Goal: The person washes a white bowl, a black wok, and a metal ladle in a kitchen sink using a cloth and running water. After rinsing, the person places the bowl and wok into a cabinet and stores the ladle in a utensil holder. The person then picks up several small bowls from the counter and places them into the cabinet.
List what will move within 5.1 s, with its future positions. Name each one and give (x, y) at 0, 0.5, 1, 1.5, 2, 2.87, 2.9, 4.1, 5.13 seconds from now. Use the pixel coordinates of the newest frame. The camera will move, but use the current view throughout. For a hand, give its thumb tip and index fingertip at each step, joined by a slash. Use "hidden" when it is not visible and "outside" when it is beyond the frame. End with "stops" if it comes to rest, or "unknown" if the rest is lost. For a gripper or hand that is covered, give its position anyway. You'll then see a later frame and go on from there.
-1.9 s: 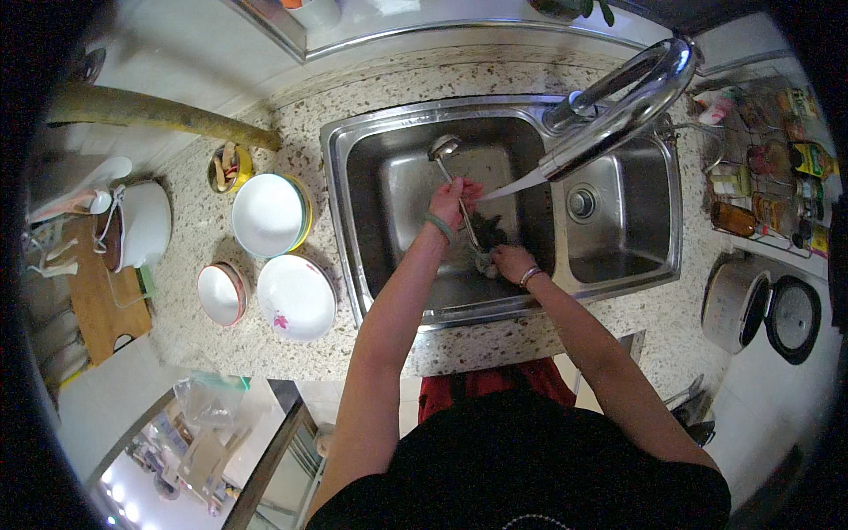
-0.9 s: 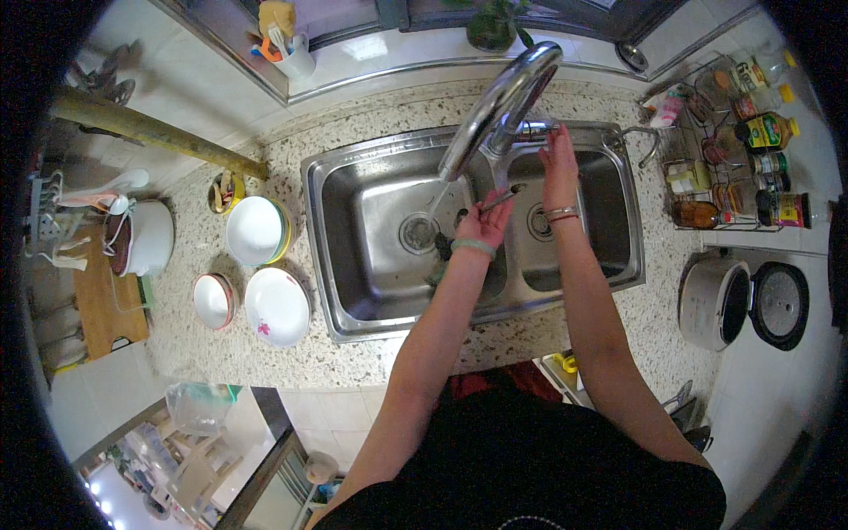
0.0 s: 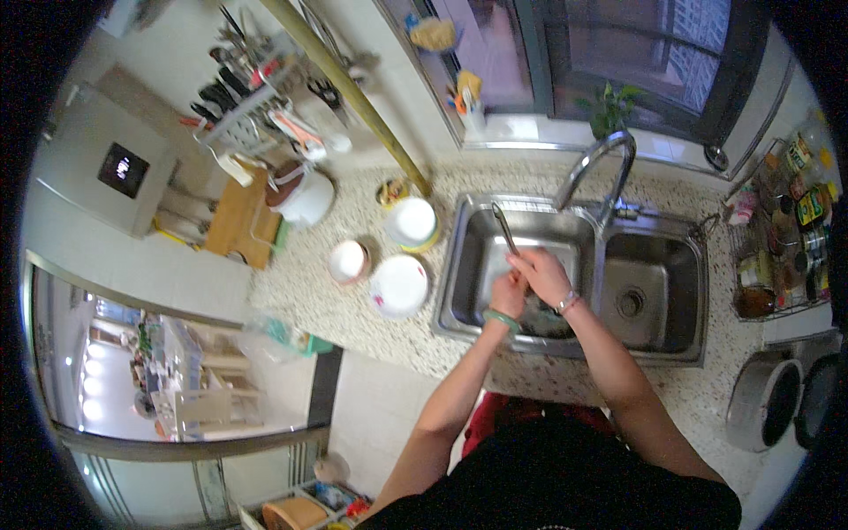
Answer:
metal ladle: (511, 245) (515, 235) (378, 30) (334, 4) (343, 13) hidden hidden hidden (343, 33)
white plate with pink flowers: (399, 285) (399, 285) (399, 285) (399, 285) (399, 285) (399, 285) (399, 285) (403, 289) (473, 295)
left hand: (532, 275)/(531, 278) (497, 265)/(496, 260) (404, 104)/(416, 93) (363, 49)/(372, 42) (371, 66)/(376, 59) (468, 218)/(498, 217) (470, 231)/(499, 231) (383, 299)/(375, 283) (470, 275)/(473, 254)
right hand: (519, 260)/(519, 262) (513, 246)/(516, 258) (385, 41)/(394, 54) (332, 7)/(347, 15) (337, 21)/(353, 27) (538, 225)/(523, 214) (536, 238)/(522, 229) (441, 300)/(443, 282) (491, 324)/(493, 315)

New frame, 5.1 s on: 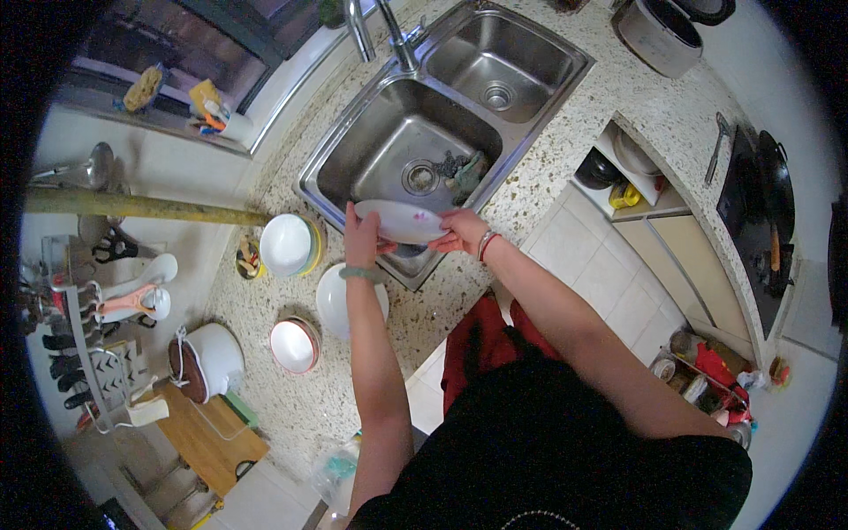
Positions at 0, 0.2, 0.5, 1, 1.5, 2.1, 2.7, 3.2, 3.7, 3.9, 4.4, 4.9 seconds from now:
white plate with pink flowers: (400, 223) (415, 198) (548, 182) (701, 283) (711, 297) (716, 309) (707, 337) (708, 345) (729, 329) (729, 321) (723, 310) (720, 309)
pull-out dish rack drawer: (676, 276) (676, 276) (676, 276) (676, 276) (676, 276) (682, 263) (682, 328) (682, 336) stops
left hand: (378, 211)/(357, 202) (384, 217)/(382, 205) (488, 188)/(494, 184) (676, 262)/(675, 271) (697, 276)/(692, 280) (708, 283)/(699, 286) (702, 314)/(692, 316) (704, 328)/(696, 329) (723, 356)/(720, 360) (726, 353)/(725, 350) (717, 338)/(719, 324) (720, 339)/(720, 331)
right hand: (441, 223)/(432, 219) (462, 192)/(457, 170) (594, 184)/(585, 166) (728, 301)/(721, 281) (729, 310)/(728, 293) (728, 319)/(722, 299) (715, 363)/(708, 342) (704, 360)/(696, 357) (730, 339)/(724, 340) (732, 327)/(727, 331) (726, 310)/(728, 311) (723, 313)/(722, 314)

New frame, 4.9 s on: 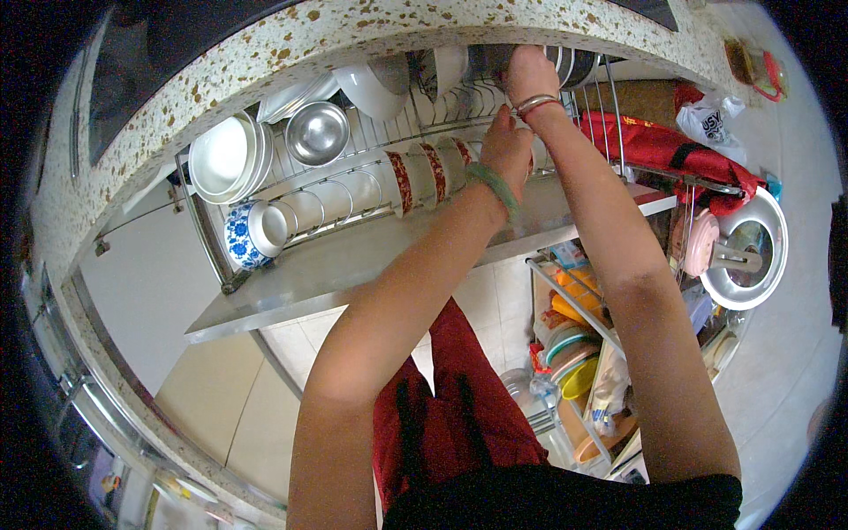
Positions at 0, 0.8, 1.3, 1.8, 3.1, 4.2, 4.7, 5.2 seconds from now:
white plate with pink flowers: (196, 488) (196, 488) (196, 488) (196, 488) (123, 472) (117, 443) (173, 388) (536, 163)
left hand: (535, 131)/(526, 108) (356, 126)/(428, 93) (149, 408)/(140, 365) (210, 494)/(209, 481) (140, 480)/(141, 478) (136, 448)/(131, 436) (192, 391)/(184, 365) (481, 189)/(473, 171)
right hand: (512, 61)/(517, 62) (591, 126)/(507, 90) (140, 370)/(131, 343) (172, 473)/(182, 470) (120, 458)/(116, 449) (120, 432)/(122, 421) (239, 367)/(229, 334) (575, 178)/(576, 161)

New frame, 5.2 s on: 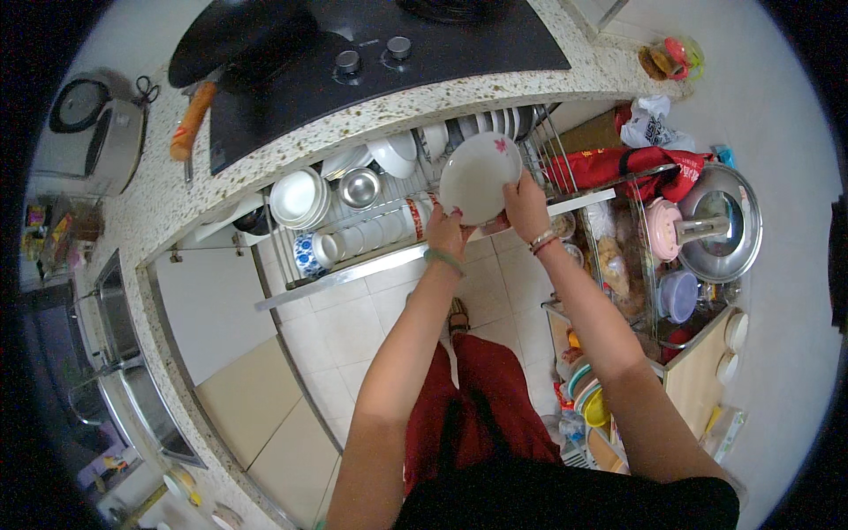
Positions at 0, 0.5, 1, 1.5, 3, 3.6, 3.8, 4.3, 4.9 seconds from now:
white plate with pink flowers: (480, 178) (477, 145) (461, 141) (459, 139) (458, 139) (461, 138) (466, 138) (452, 137) (452, 137)
left hand: (460, 208)/(456, 200) (488, 195)/(475, 196) (484, 181)/(477, 177) (479, 184)/(480, 182) (484, 156)/(477, 154) (495, 154)/(487, 154) (497, 161)/(490, 158) (450, 149)/(470, 151) (325, 250)/(348, 217)
right hand: (512, 185)/(513, 176) (486, 148)/(497, 131) (471, 144)/(481, 116) (466, 144)/(474, 123) (466, 130)/(472, 133) (472, 133)/(477, 132) (476, 134)/(480, 132) (514, 127)/(491, 129) (438, 188)/(392, 190)

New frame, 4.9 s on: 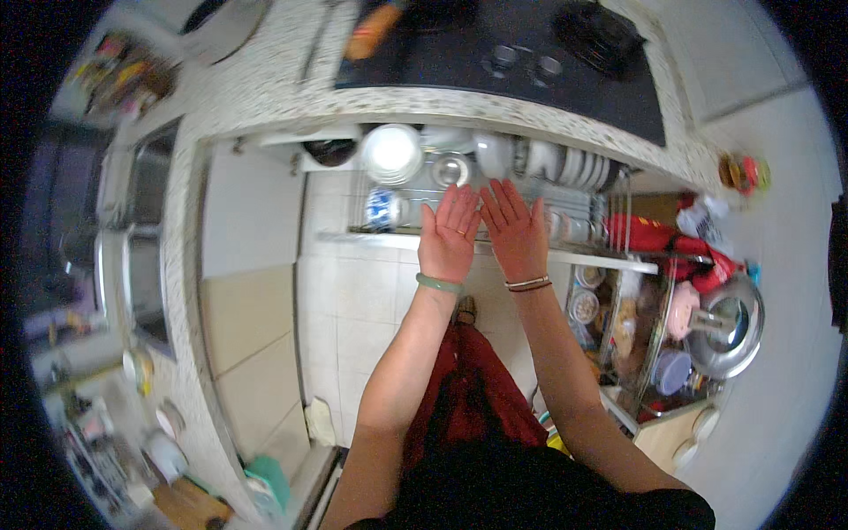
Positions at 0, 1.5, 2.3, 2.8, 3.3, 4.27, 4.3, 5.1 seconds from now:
red-rimmed small bowls: (168, 419) (159, 427) (152, 398) (152, 392) (161, 386) (170, 374) (170, 373) (158, 381)
white bowl with red pattern: hidden (180, 406) (173, 371) (164, 359) (158, 340) (143, 336) (143, 336) (146, 318)
left hand: (423, 204)/(453, 186) (187, 422)/(184, 426) (172, 396)/(171, 389) (166, 392)/(169, 383) (177, 389)/(174, 383) (176, 383)/(177, 378) (176, 383)/(177, 378) (142, 358)/(148, 341)
right hand: (540, 198)/(500, 182) (177, 408)/(180, 396) (176, 365)/(184, 364) (169, 362)/(168, 349) (164, 341)/(159, 324) (157, 333)/(137, 328) (156, 333)/(137, 329) (155, 331)/(157, 315)

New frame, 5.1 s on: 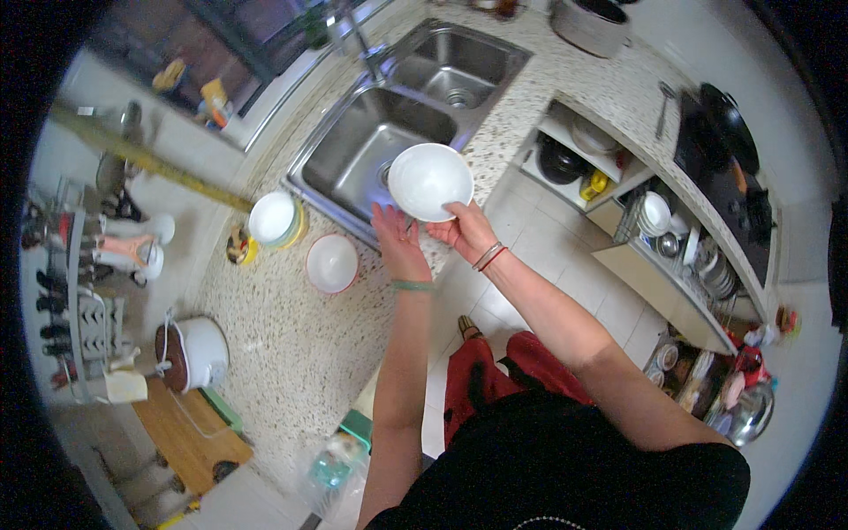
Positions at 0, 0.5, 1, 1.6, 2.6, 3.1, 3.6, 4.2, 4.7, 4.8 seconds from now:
white bowl with red pattern: (431, 182) (611, 213) (711, 268) (724, 304) (710, 316) (698, 313) (701, 311) hidden hidden hidden
left hand: (377, 221)/(377, 208) (592, 210)/(586, 192) (702, 256)/(702, 244) (718, 297)/(715, 291) (708, 327)/(706, 331) (695, 322)/(695, 325) (703, 305)/(698, 310) (691, 236)/(693, 237) (523, 238)/(514, 220) (471, 258)/(463, 240)
right hand: (446, 206)/(442, 191) (620, 237)/(614, 221) (713, 287)/(711, 277) (723, 317)/(725, 314) (708, 320)/(716, 312) (697, 312)/(702, 311) (712, 305)/(706, 308) (716, 262)/(708, 246) (583, 208)/(552, 205) (535, 211)/(501, 215)

